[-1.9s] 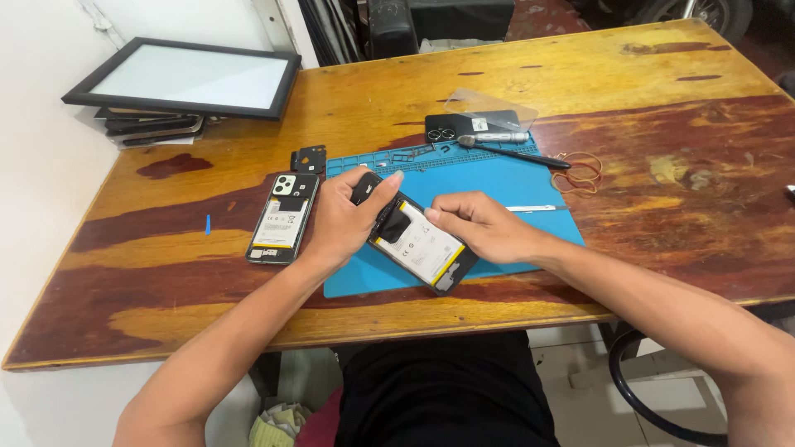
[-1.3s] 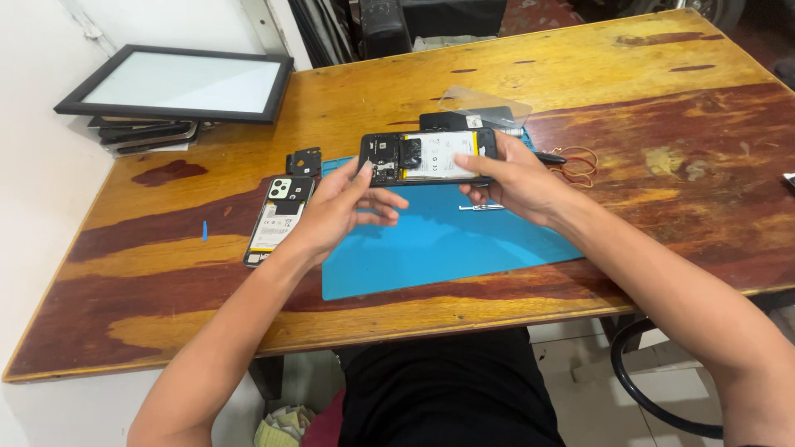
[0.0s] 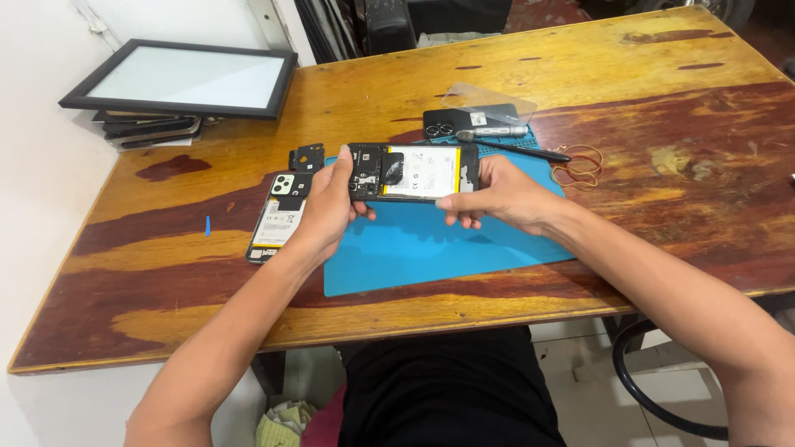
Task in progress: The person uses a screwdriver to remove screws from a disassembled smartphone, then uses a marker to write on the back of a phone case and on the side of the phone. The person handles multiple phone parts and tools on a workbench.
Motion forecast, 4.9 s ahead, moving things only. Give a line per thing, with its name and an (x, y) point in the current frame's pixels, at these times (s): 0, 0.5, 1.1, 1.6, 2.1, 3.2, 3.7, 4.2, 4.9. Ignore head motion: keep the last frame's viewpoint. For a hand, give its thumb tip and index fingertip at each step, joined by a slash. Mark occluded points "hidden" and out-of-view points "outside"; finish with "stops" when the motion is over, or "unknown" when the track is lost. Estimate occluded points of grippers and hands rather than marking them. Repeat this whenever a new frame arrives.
opened black smartphone with exposed battery: (411, 173) (405, 171) (409, 182) (411, 186) (404, 170) (418, 191) (409, 211) (408, 231) (408, 229)
left hand: (345, 149)/(371, 181) (347, 157)/(370, 183) (390, 189)/(391, 168) (392, 194)/(392, 177) (363, 169)/(357, 163) (362, 155)/(385, 169) (384, 193)/(382, 190) (383, 268)/(381, 211) (384, 273)/(378, 211)
right hand: (445, 204)/(443, 204) (444, 199)/(444, 130) (451, 192)/(434, 174) (463, 200)/(436, 179) (448, 185)/(441, 156) (467, 144)/(446, 166) (435, 215)/(436, 170) (444, 260)/(439, 202) (448, 260)/(434, 197)

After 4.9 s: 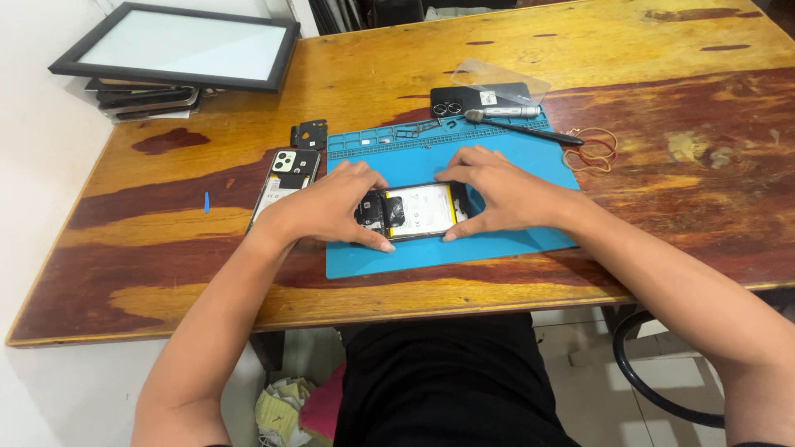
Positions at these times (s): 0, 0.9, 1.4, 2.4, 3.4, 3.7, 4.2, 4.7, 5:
opened black smartphone with exposed battery: (411, 211) (400, 210) (324, 107) (405, 221) stops
black toothbrush: (524, 129) (524, 129) (524, 129) (524, 129) (524, 129) (523, 135) (494, 129) (464, 210) (492, 146)
thin silver pry tool: (562, 187) (562, 187) (562, 187) (511, 186) (486, 192) (493, 195) stops
left hand: (385, 255)/(381, 191) (384, 179)/(379, 183) (297, 95)/(321, 126) (406, 214)/(395, 197) (383, 262)/(399, 180) (364, 260)/(377, 185) (351, 153)/(349, 137) (353, 166)/(356, 154) (358, 173)/(357, 156)
right hand: (451, 243)/(439, 179) (434, 196)/(442, 175) (436, 218)/(418, 188) (491, 195)/(496, 185) (472, 196)/(478, 182) (521, 151)/(529, 128) (520, 137)/(517, 122) (453, 213)/(422, 199) (507, 154)/(499, 142)

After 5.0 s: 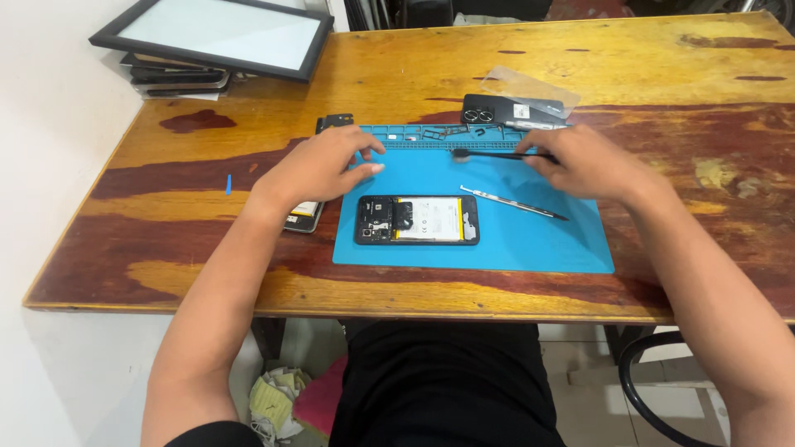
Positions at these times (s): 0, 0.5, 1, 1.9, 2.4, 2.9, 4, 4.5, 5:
silver precision screwdriver: (534, 125) (534, 125) (534, 125) (529, 130) (518, 127) (493, 149) (500, 141) (486, 159) (482, 160)
black toothbrush: (514, 155) (550, 175) (617, 174) stops
left hand: (377, 170)/(378, 153) (445, 152)/(453, 140) (457, 150)/(448, 146) (400, 122)/(398, 147) (426, 135)/(426, 160) (429, 150)/(429, 173) (452, 183)/(455, 192) (451, 214)/(464, 203) (437, 182)/(453, 166)
right hand: (528, 164)/(520, 152) (575, 184)/(565, 165) (507, 198)/(509, 184) (536, 130)/(541, 121) (524, 126)/(526, 122) (495, 148)/(499, 141) (492, 145)/(522, 111) (478, 165)/(491, 139) (469, 175)/(460, 131)

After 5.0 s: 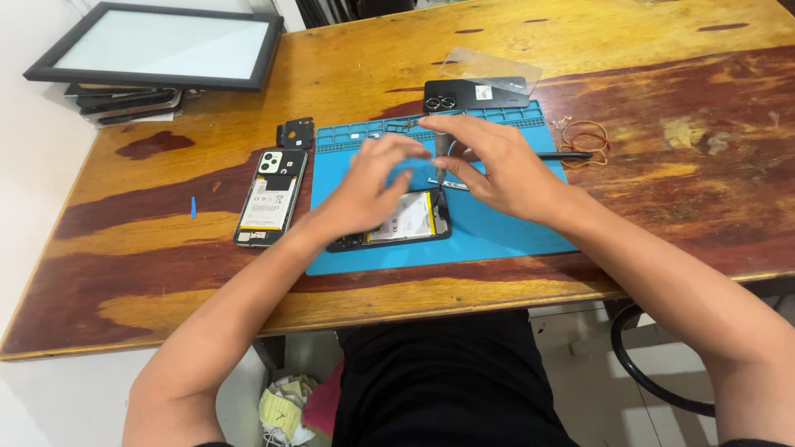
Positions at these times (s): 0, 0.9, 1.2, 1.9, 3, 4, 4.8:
silver precision screwdriver: (442, 151) (448, 150) (440, 151) (463, 121) (469, 174) (455, 189) (461, 193)
left hand: (411, 176)/(425, 157) (417, 151)/(417, 146) (418, 143)/(414, 141) (411, 137)/(415, 154) (446, 217)/(448, 222) (437, 225)/(447, 225) (437, 243)/(443, 227)
right hand: (439, 166)/(423, 122) (449, 159)/(430, 110) (440, 173)/(420, 118) (468, 126)/(477, 74) (481, 178)/(467, 119) (461, 205)/(436, 162) (467, 203)/(447, 162)

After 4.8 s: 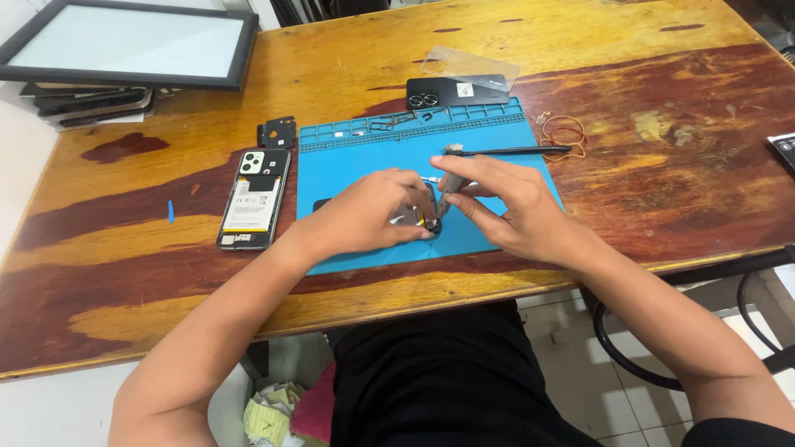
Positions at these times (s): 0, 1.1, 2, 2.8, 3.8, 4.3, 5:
silver precision screwdriver: (450, 187) (482, 179) (480, 181) (480, 180) (451, 196) (443, 201) (444, 200)
left hand: (425, 240)/(430, 224) (425, 174)/(431, 187) (431, 178)/(432, 200) (433, 182)/(434, 201) (422, 240)/(431, 231) (407, 202)/(422, 193) (394, 148)/(396, 139)
right hand: (454, 198)/(433, 158) (483, 186)/(499, 145) (484, 191)/(504, 159) (484, 190)/(504, 157) (455, 207)/(457, 170) (446, 222)/(444, 188) (452, 217)/(452, 180)

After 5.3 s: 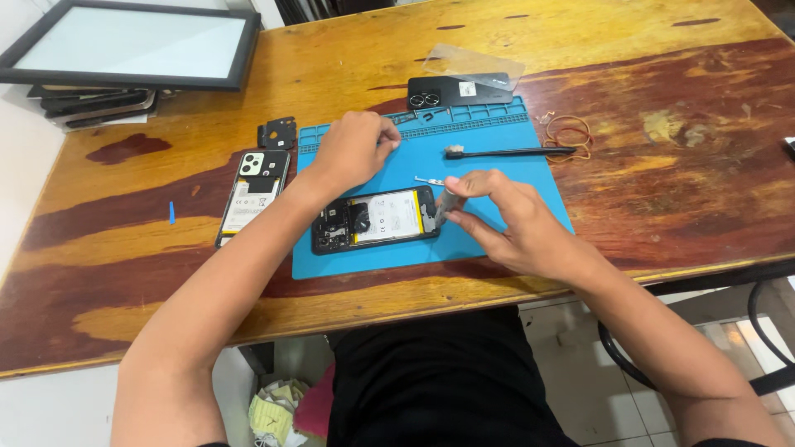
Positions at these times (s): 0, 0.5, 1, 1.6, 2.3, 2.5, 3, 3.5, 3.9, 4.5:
silver precision screwdriver: (445, 204) (443, 201) (440, 118) (430, 96) (421, 102) (427, 108) (423, 141) (415, 144) stops
left hand: (393, 144)/(397, 139) (389, 138)/(389, 139) (373, 111)/(373, 143) (383, 112)/(389, 134) (384, 117)/(392, 136) (402, 140)/(399, 153) (419, 181)/(420, 176) (414, 183)/(416, 177) (384, 143)/(385, 135) (394, 140)/(385, 137)
right hand: (449, 221)/(447, 186) (450, 219)/(453, 185) (442, 134)/(451, 75) (433, 104)/(463, 67) (422, 112)/(446, 73) (429, 121)/(448, 78) (424, 151)/(422, 114) (418, 160)/(417, 127) (425, 156)/(428, 127) (416, 159)/(422, 126)

